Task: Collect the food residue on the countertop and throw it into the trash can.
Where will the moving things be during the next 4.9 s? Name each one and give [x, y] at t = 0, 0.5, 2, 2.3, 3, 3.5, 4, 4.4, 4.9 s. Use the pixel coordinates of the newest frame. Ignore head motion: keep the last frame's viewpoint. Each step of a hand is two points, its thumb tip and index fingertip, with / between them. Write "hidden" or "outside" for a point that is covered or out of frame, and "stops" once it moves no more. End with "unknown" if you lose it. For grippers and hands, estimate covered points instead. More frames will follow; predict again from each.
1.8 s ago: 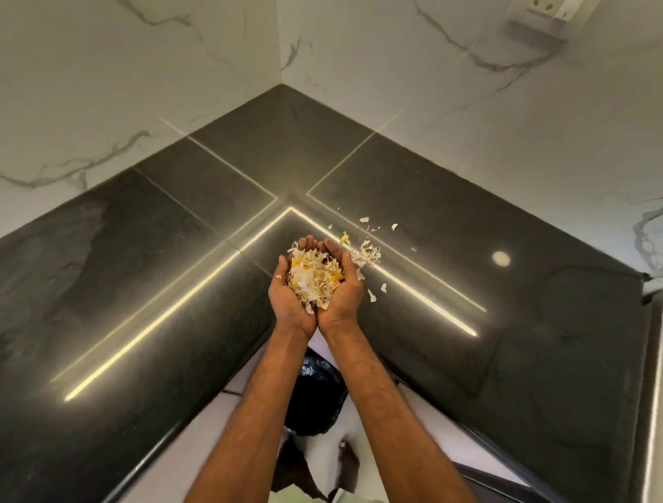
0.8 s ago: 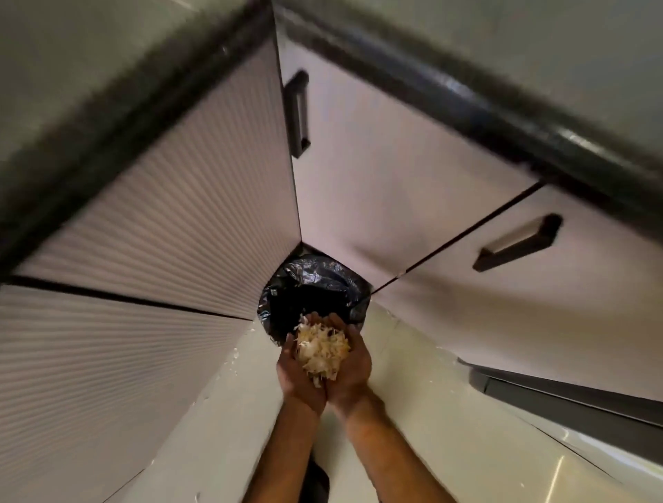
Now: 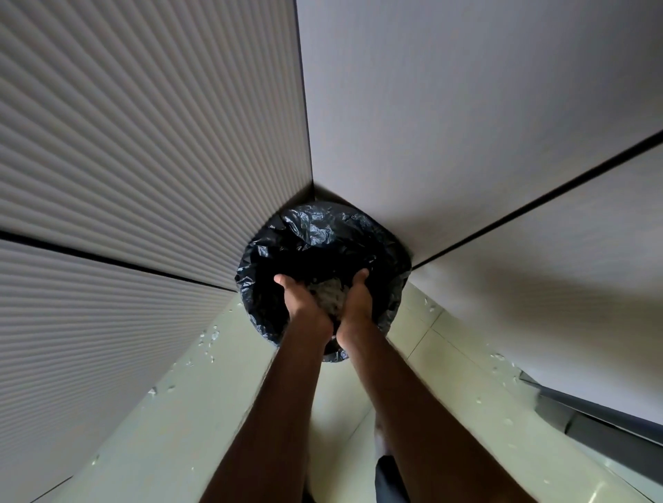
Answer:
left hand: [284, 269]/[321, 268] [346, 251]/[375, 263] unknown
right hand: [359, 265]/[328, 281] [344, 269]/[338, 266] unknown

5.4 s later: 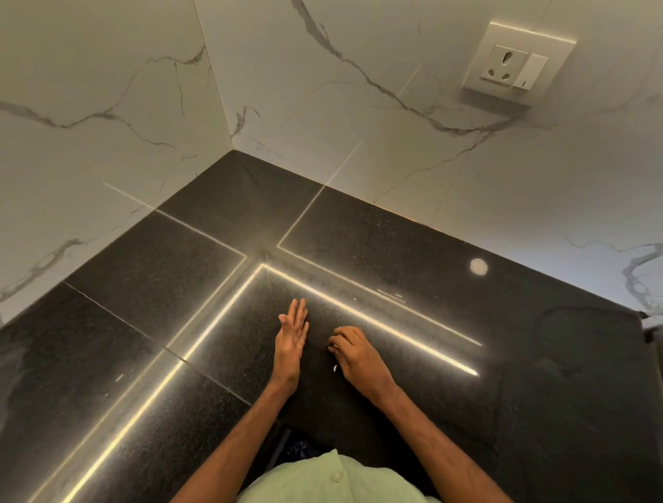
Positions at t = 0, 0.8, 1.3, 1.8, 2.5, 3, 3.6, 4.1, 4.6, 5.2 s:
small pile of white and yellow food scraps: [340, 349] [355, 360] [364, 328] [291, 330] [284, 334] [277, 338] [280, 341] [287, 346] [292, 350] [297, 365]
left hand: [296, 311]/[297, 303] [294, 312]/[299, 303] [275, 314]/[303, 308] [279, 311]/[312, 301] [274, 308]/[299, 298] [267, 313]/[293, 302] [271, 315]/[297, 305] [278, 318]/[304, 309] [282, 320]/[310, 312] [282, 334]/[313, 323]
right hand: [330, 349]/[328, 342] [358, 379]/[346, 359] [362, 328]/[351, 319] [301, 337]/[290, 319] [363, 354]/[393, 326] [359, 314]/[346, 301] [344, 302]/[337, 292] [358, 348]/[354, 325] [344, 360]/[339, 350] [350, 348]/[344, 334]

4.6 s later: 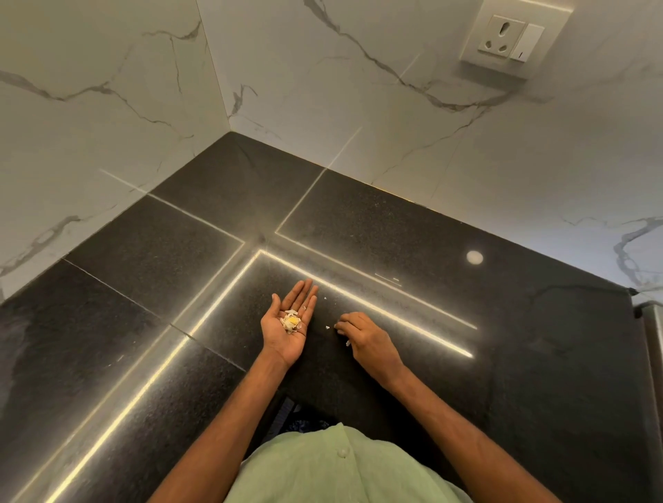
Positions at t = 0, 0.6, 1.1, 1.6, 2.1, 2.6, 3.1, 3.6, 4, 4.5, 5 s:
small pile of white and yellow food scraps: [291, 322] [296, 334] [302, 337] [288, 328] [267, 334] [281, 338] [286, 333] [301, 331] [300, 335] [310, 336] [293, 340]
left hand: [281, 294]/[308, 286] [281, 306]/[312, 296] [290, 310]/[319, 299] [278, 301]/[305, 291] [256, 307]/[282, 294] [271, 312]/[297, 300] [276, 307]/[303, 296] [289, 304]/[317, 295] [287, 308]/[315, 299] [295, 309]/[321, 302] [281, 314]/[306, 302]
right hand: [342, 332]/[337, 324] [348, 319]/[342, 305] [315, 323]/[306, 309] [327, 332]/[350, 298] [326, 327]/[311, 309] [338, 357]/[339, 315] [365, 323]/[356, 319] [357, 350]/[346, 343] [357, 320]/[354, 311] [314, 318]/[310, 302] [366, 356]/[366, 320]

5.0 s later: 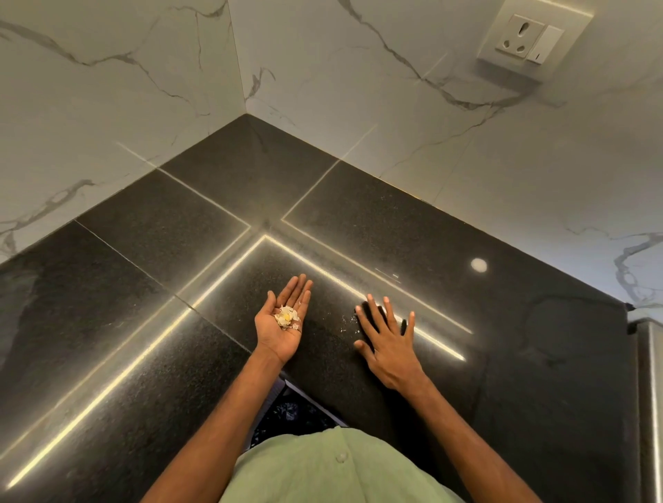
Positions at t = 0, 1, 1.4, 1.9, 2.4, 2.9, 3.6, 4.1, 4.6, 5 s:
small pile of white and yellow food scraps: [287, 317] [284, 320] [295, 326] [296, 329] [282, 330] [284, 326] [279, 326] [275, 329] stops
left hand: [277, 292]/[302, 283] [275, 294]/[301, 284] [284, 300]/[311, 289] [283, 301]/[311, 290] [271, 303]/[297, 292] [274, 299]/[299, 288] [268, 300]/[292, 289] [265, 302]/[291, 290] [266, 305]/[289, 293] [263, 308]/[287, 294]
right hand: [355, 339]/[359, 306] [339, 350]/[343, 321] [327, 316]/[318, 301] [298, 316]/[285, 307] [350, 347]/[349, 315] [321, 365]/[341, 327] [308, 349]/[323, 314] [347, 350]/[364, 318] [306, 367]/[322, 330] [301, 379]/[318, 327]

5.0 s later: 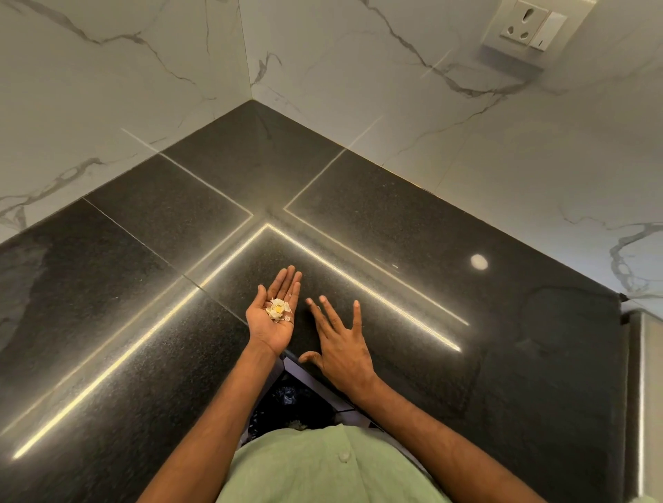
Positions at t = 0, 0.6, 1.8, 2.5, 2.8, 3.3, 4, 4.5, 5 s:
small pile of white and yellow food scraps: [278, 309] [276, 308] [271, 304] [278, 311] [274, 309] [255, 307] [252, 311] [265, 316] [250, 324]
left hand: [266, 286]/[289, 273] [263, 284]/[285, 271] [259, 282]/[281, 270] [265, 284]/[291, 271] [263, 285]/[285, 271] [243, 285]/[264, 269] [239, 289]/[261, 273] [251, 291]/[276, 278] [238, 300]/[262, 285]
right hand: [301, 355]/[318, 307] [340, 316]/[356, 285] [300, 357]/[312, 314] [278, 297]/[274, 293] [333, 293]/[330, 276] [306, 343]/[312, 307] [306, 356]/[309, 322] [270, 297]/[266, 295] [328, 312]/[326, 284]

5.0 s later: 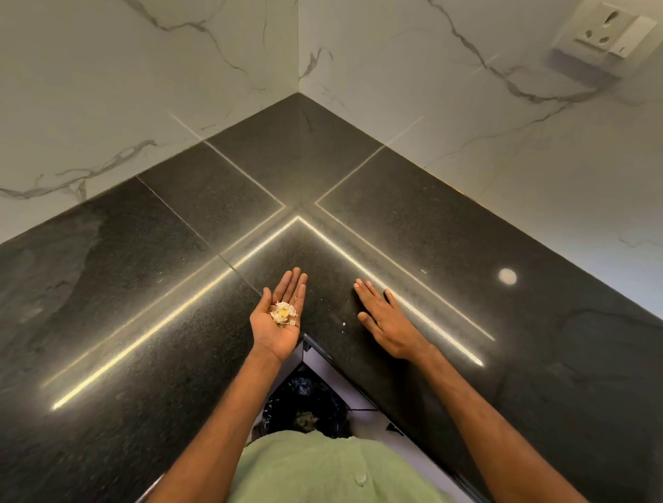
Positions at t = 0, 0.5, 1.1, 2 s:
small pile of white and yellow food scraps: [284, 313] [297, 403] [308, 382] [306, 456]
left hand: [274, 288]/[298, 276] [284, 379]/[301, 358] [294, 367]/[304, 347] [291, 430]/[311, 420]
right hand: [360, 310]/[360, 282] [325, 321]/[324, 286] [331, 337]/[329, 302] [325, 414]/[308, 412]

